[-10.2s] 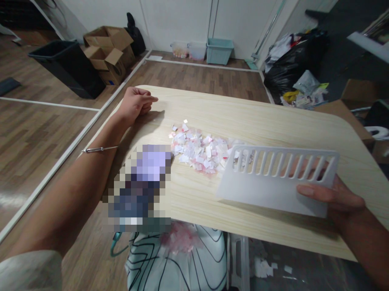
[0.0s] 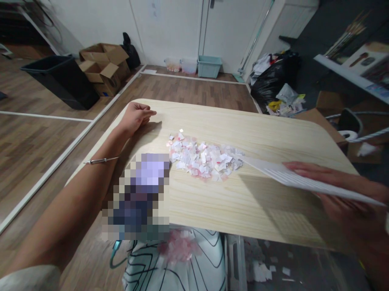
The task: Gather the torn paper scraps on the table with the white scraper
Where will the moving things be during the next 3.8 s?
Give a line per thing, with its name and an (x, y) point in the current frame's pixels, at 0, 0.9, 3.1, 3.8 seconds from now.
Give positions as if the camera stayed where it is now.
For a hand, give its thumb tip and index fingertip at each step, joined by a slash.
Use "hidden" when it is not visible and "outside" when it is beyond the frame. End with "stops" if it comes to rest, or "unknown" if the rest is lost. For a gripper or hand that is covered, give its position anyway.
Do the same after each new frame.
white slotted plastic scraper: hidden (252, 132) (310, 191) (387, 267)

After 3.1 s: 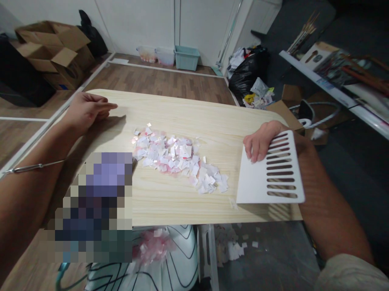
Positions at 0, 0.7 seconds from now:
white slotted plastic scraper: (269, 172) (320, 228)
left hand: (118, 105)/(94, 106) (126, 108)/(95, 104)
right hand: (275, 148)/(262, 148) (334, 211)/(303, 205)

